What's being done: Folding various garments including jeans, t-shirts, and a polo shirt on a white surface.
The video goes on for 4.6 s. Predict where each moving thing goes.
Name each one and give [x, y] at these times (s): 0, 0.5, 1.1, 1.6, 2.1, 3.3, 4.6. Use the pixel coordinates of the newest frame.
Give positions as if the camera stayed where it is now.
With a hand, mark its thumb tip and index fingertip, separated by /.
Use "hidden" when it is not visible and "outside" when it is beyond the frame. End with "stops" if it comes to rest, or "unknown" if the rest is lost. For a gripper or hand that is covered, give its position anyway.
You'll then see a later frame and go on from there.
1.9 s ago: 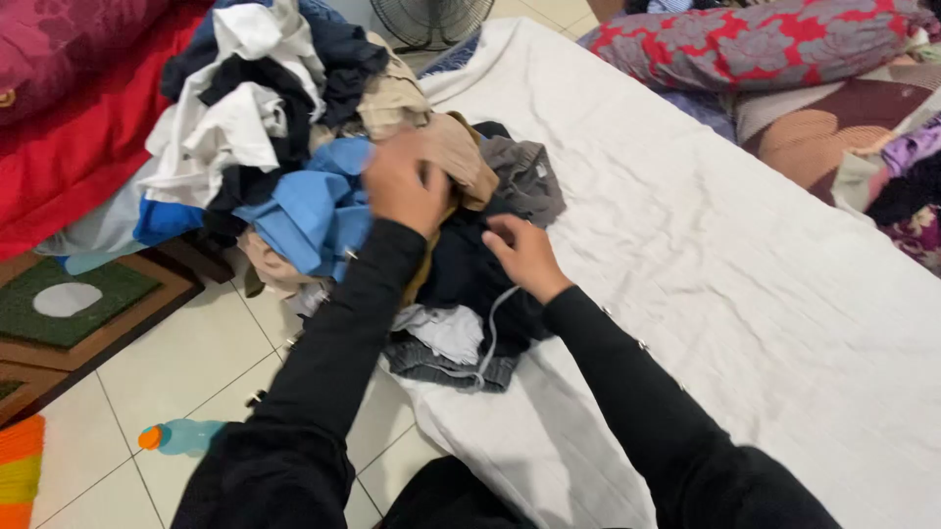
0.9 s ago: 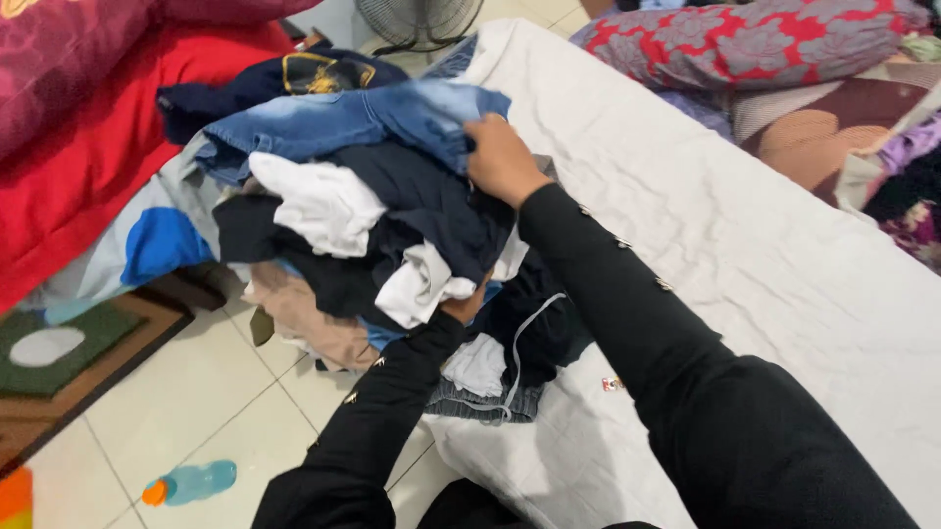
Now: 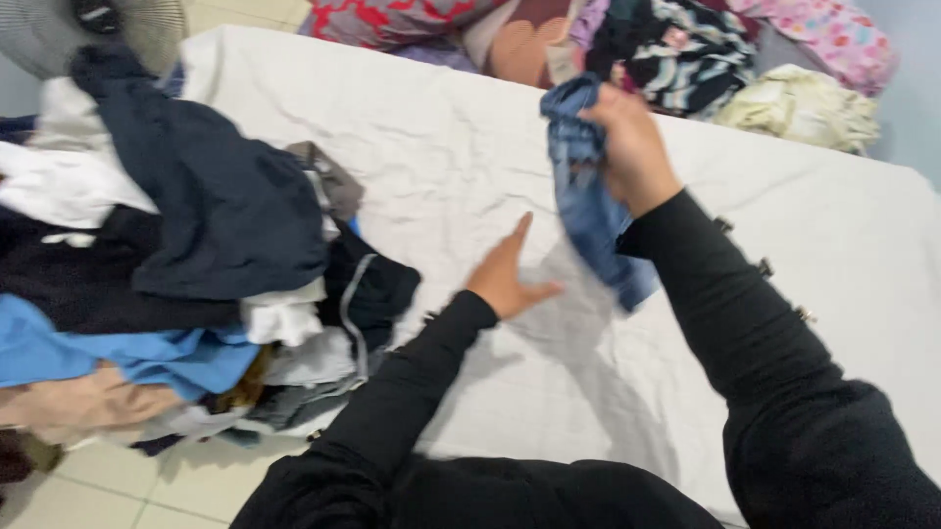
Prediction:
blue denim shorts: [595, 198] [647, 249] [625, 301] [691, 308] [681, 226] [630, 304] [607, 294]
left hand: [560, 289]/[524, 213] [564, 299]/[562, 260] [550, 354]/[555, 334] [584, 248]/[558, 238] [577, 202]/[563, 177] [561, 374]/[578, 353] [532, 328]/[523, 325]
right hand: [581, 110]/[572, 100] [730, 228]/[719, 222] [571, 352]/[565, 348] [719, 252]/[741, 248] [751, 237]/[754, 227] [623, 370]/[617, 354] [678, 257]/[679, 253]

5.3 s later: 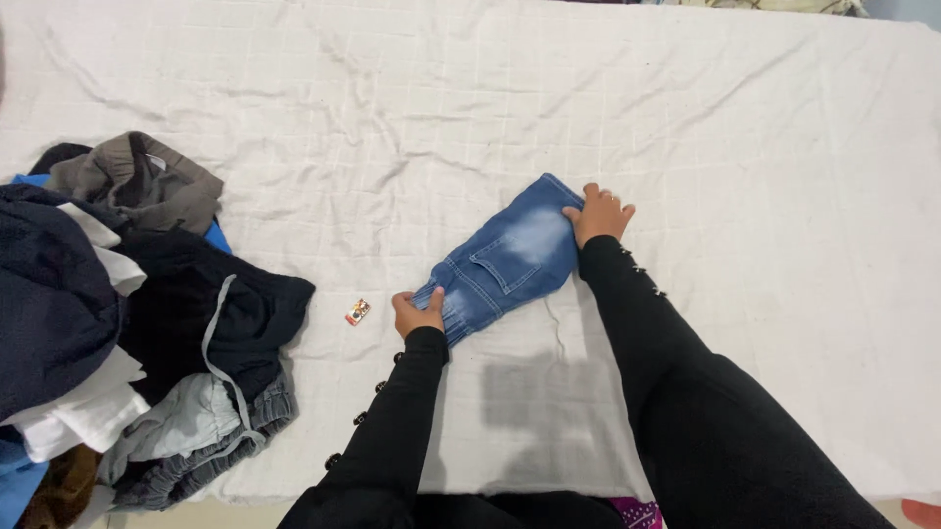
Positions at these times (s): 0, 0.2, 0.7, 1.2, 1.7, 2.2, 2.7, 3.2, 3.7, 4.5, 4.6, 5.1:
blue denim shorts: [507, 262] [516, 269] [532, 254] [561, 221] [518, 284] [513, 271] [509, 253] [509, 253] [560, 251] [882, 368] [893, 377] [842, 367]
left hand: [442, 290]/[410, 296] [462, 307]/[408, 293] [511, 272]/[425, 186] [556, 189]/[561, 162] [494, 322]/[535, 309] [496, 278]/[483, 263] [505, 259]/[495, 226] [510, 261]/[497, 224] [537, 235]/[515, 217] [833, 364]/[803, 319] [851, 370]/[817, 327] [751, 349]/[737, 297]
right hand: [563, 210]/[582, 199] [514, 255]/[496, 227] [534, 249]/[527, 223] [613, 197]/[606, 177] [570, 332]/[553, 314] [552, 280]/[553, 274] [519, 242]/[529, 211] [503, 242]/[514, 211] [589, 236]/[595, 224] [926, 342]/[936, 332] [933, 352]/[939, 340] [875, 361]/[895, 343]

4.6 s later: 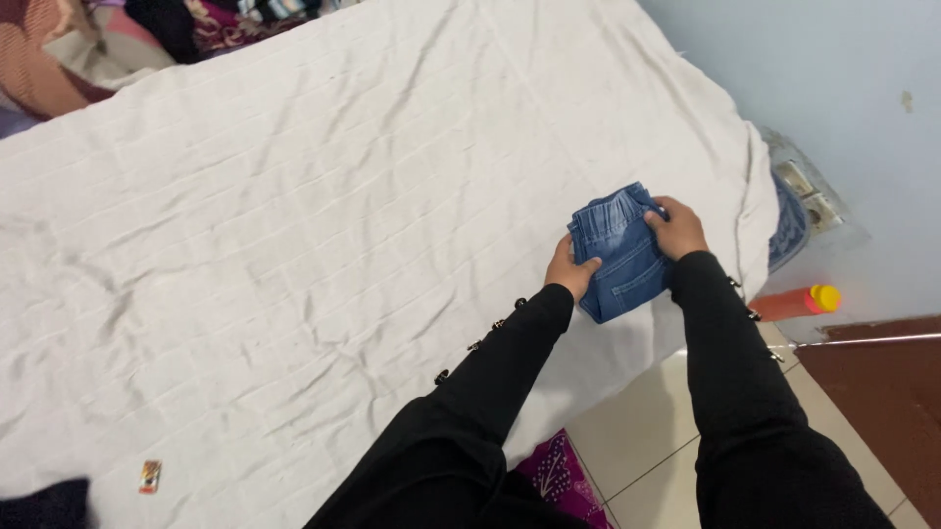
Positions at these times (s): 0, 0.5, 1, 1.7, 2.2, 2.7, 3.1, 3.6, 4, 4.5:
blue denim shorts: [623, 251] [613, 251] [600, 286] stops
navy moon-print t-shirt: outside outside outside outside outside outside outside [3, 344] [155, 309] [212, 360]
left hand: [598, 260]/[570, 234] [536, 277]/[512, 236] [345, 328]/[305, 283] [28, 453]/outside outside outside outside outside outside [49, 350]/outside
right hand: [646, 213]/[650, 200] [635, 232]/[643, 209] [444, 272]/[452, 240] [63, 403]/[13, 357] outside outside outside outside outside [1, 324]/[1, 306]

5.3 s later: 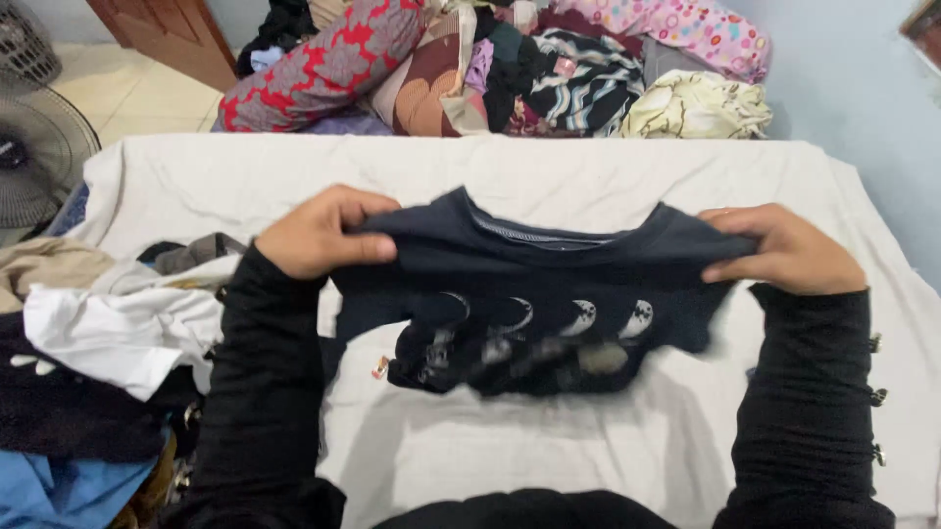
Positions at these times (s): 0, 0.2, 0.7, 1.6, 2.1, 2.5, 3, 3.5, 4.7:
navy moon-print t-shirt: [537, 294] [542, 334] [585, 222] [482, 314] [478, 323] [481, 364] [488, 385] [492, 359] [491, 344]
left hand: [393, 252]/[410, 239] [432, 214]/[428, 210] [459, 198]/[471, 193] [432, 365]/[407, 355] [425, 384]/[409, 395] [398, 368]/[388, 368] [425, 307]/[407, 313] [386, 283]/[395, 279] [435, 455]/[459, 408]
right hand: [703, 279]/[683, 252] [665, 236]/[662, 225] [705, 243]/[703, 235] [549, 334]/[551, 322] [583, 349]/[590, 351] [563, 329]/[567, 332] [527, 291]/[529, 294] [557, 260]/[554, 274] [540, 434]/[527, 398]

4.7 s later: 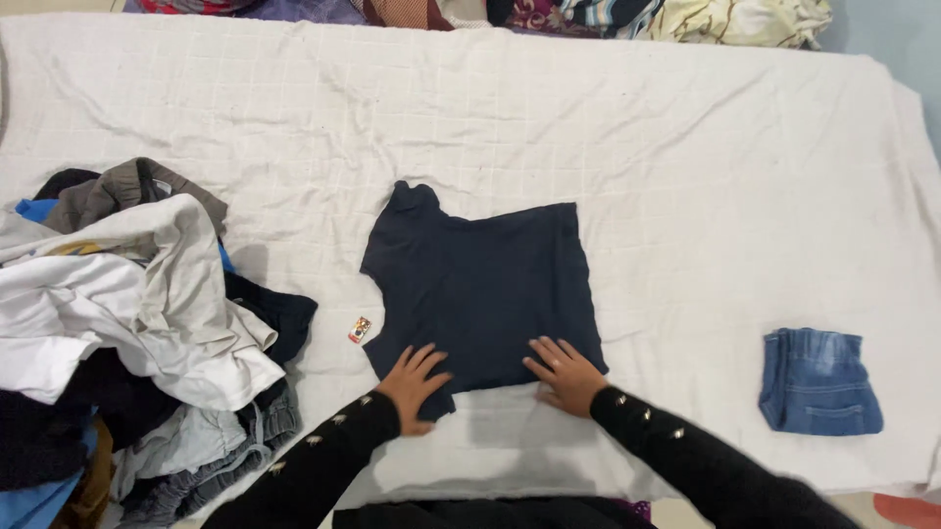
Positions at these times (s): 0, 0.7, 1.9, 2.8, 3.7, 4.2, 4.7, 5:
navy moon-print t-shirt: [485, 301] [488, 303] [484, 306] [486, 304] [497, 309] [490, 321] [478, 335] [485, 333]
left hand: [427, 426]/[452, 374] [422, 346]/[425, 340] [368, 383]/[375, 378] [434, 320]/[423, 288] [409, 238]/[373, 225] [393, 298]/[395, 292] [370, 308]/[374, 307] [398, 296]/[408, 292]
right hand: [539, 398]/[525, 360] [597, 343]/[589, 336] [590, 307]/[597, 316] [579, 287]/[588, 286] [568, 240]/[565, 218] [587, 276]/[588, 273] [555, 289]/[552, 287] [430, 310]/[445, 287]

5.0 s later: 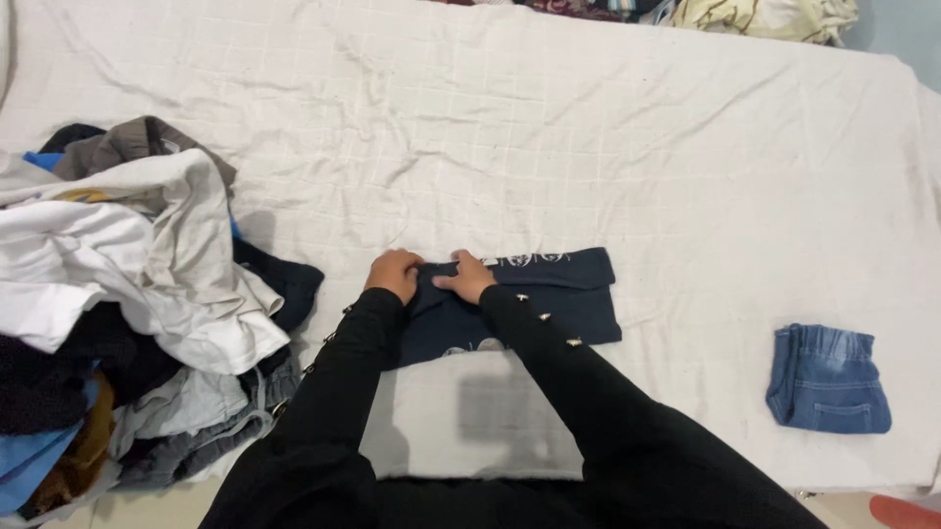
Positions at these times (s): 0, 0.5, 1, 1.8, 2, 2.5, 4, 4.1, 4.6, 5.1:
navy moon-print t-shirt: [493, 306] [495, 303] [494, 300] [499, 308] [498, 301] [496, 287] [430, 263] [427, 265] [425, 281] [425, 281]
left hand: [408, 265]/[418, 262] [429, 268]/[436, 274] [425, 277]/[414, 294] [420, 263]/[404, 255] [409, 260]/[404, 258] [482, 277]/[473, 245] [366, 244]/[409, 220] [379, 259]/[401, 239] [433, 285]/[421, 249] [426, 278]/[417, 244]
right hand: [438, 282]/[454, 259] [457, 287]/[458, 282] [500, 265]/[501, 251] [568, 264]/[571, 254] [573, 255]/[578, 252] [514, 270]/[523, 238] [458, 250]/[471, 217] [444, 265]/[454, 231] [428, 278]/[441, 242] [441, 269]/[462, 235]

